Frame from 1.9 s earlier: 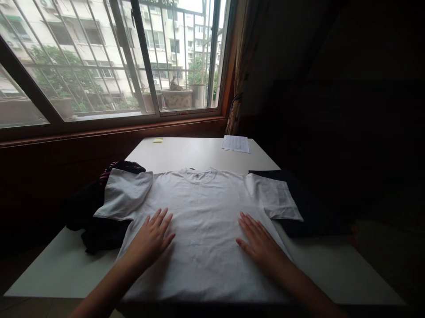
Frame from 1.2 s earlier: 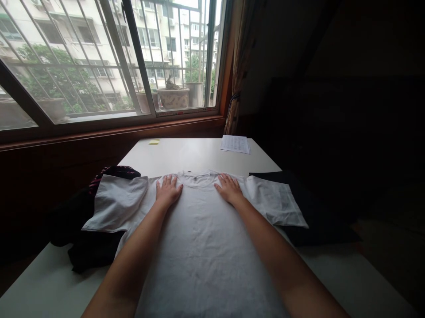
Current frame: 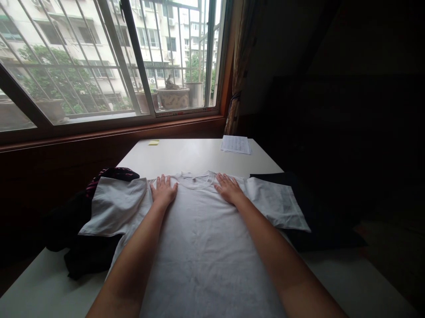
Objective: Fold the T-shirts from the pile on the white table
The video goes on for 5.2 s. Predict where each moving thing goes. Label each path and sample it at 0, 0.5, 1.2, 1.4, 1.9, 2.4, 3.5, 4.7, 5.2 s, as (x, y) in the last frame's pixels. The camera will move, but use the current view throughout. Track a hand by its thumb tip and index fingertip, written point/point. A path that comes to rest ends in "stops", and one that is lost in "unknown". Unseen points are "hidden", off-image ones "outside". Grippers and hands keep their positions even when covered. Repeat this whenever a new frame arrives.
white T-shirt: (200, 242) (200, 242) (200, 242) (200, 242) (200, 242) (200, 242) (198, 246) (194, 248) (189, 242)
left hand: (176, 182)/(169, 176) (176, 183)/(169, 177) (173, 185)/(170, 177) (173, 185)/(170, 178) (175, 184)/(170, 176) (175, 184)/(170, 177) (175, 184)/(170, 177) (216, 189)/(217, 183) (243, 186)/(238, 176)
right hand: (216, 185)/(217, 176) (229, 183)/(234, 175) (210, 182)/(211, 174) (210, 183)/(211, 175) (221, 192)/(224, 183) (237, 221)/(236, 205) (280, 182)/(276, 178) (275, 229)/(271, 228) (277, 230)/(274, 232)

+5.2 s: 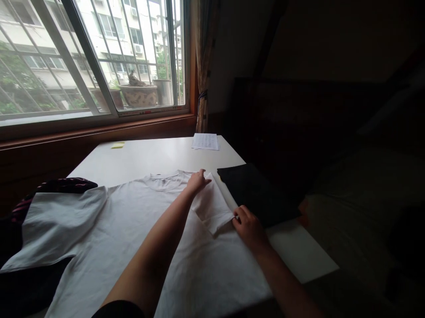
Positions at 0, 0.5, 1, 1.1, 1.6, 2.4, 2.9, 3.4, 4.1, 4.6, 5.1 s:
white T-shirt: (160, 246) (158, 241) stops
left hand: (210, 181)/(205, 172) (209, 176)/(206, 177) (205, 177)/(204, 173) (204, 178)/(203, 174) (209, 175)/(207, 176) (206, 184)/(206, 170) (195, 185)/(196, 174) (208, 187)/(211, 180) (216, 184)/(218, 175) (214, 189)/(215, 180) (214, 183)/(213, 174)
right hand: (237, 216)/(234, 219) (239, 217)/(235, 220) (238, 217)/(233, 216) (239, 217)/(233, 216) (238, 217)/(233, 217) (235, 219)/(228, 214) (226, 223)/(224, 224) (229, 221)/(223, 219) (233, 217)/(232, 220) (237, 218)/(229, 218) (240, 219)/(235, 224)

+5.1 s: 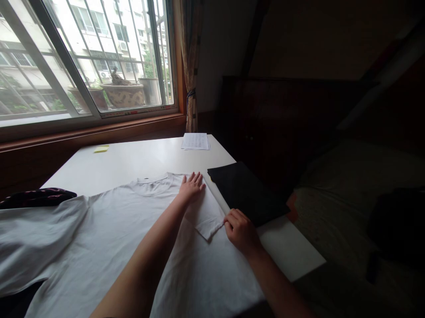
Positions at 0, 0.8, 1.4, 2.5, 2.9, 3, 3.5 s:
left hand: (205, 184)/(203, 175) (204, 182)/(203, 173) (209, 200)/(212, 189) (173, 208)/(177, 195) (138, 226)/(142, 209) (138, 226)/(142, 209) (141, 219)/(142, 203)
right hand: (230, 220)/(225, 226) (215, 226)/(210, 212) (217, 225)/(211, 212) (218, 224)/(210, 214) (199, 214)/(199, 196) (193, 204)/(196, 188) (192, 192)/(198, 181)

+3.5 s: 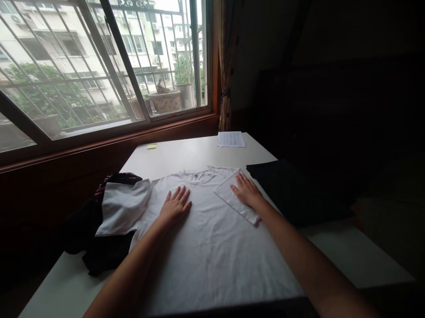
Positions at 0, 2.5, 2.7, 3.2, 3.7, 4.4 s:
white T-shirt: (207, 235) hidden (198, 233) stops
right hand: (232, 185)/(237, 176) (236, 185)/(236, 179) (236, 185)/(236, 179) (236, 185)/(236, 178) (235, 185)/(235, 180) (159, 190)/(156, 184)

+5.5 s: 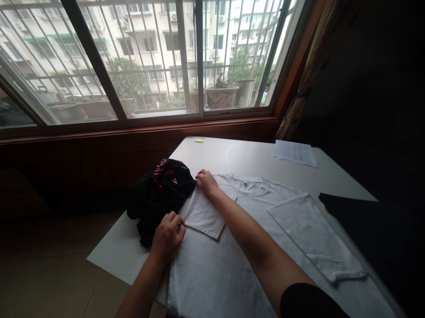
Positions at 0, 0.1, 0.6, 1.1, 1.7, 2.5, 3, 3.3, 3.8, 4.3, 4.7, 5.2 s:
white T-shirt: (245, 249) (244, 250) (242, 250) (242, 253) (245, 253) (245, 253) (249, 242) (246, 236) (247, 232) stops
left hand: (181, 224)/(184, 226) (181, 224)/(184, 226) (182, 225)/(185, 227) (186, 226)/(193, 222) (192, 228)/(200, 219) (218, 197)/(214, 185) (219, 189)/(214, 179) unknown
right hand: (198, 178)/(195, 178) (198, 181)/(195, 178) (194, 193)/(195, 182) (201, 196)/(201, 185) (266, 194)/(265, 184) (289, 207)/(296, 197) (283, 197)/(291, 189) (282, 193)/(289, 186) (281, 190)/(288, 183) stops

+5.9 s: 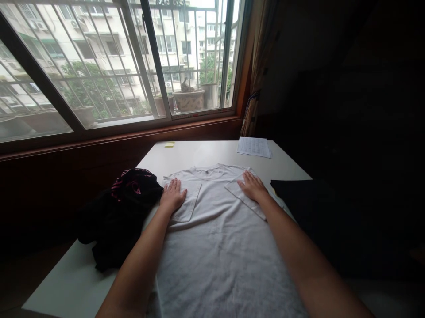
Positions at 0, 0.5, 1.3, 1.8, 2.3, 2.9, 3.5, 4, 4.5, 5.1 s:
white T-shirt: (215, 231) (217, 238) (220, 245) (227, 245) (249, 253) (253, 250) (256, 252) (262, 253) (262, 244) (263, 242)
left hand: (186, 190)/(180, 181) (185, 195)/(179, 185) (185, 195)/(178, 186) (184, 196)/(177, 186) (183, 229)/(171, 213) (211, 206)/(213, 194) (226, 206)/(226, 193) (221, 212)/(215, 197) (208, 202)/(200, 191) (193, 194)/(193, 186)
right hand: (239, 181)/(244, 173) (243, 189)/(248, 181) (332, 308)/(337, 308) unknown

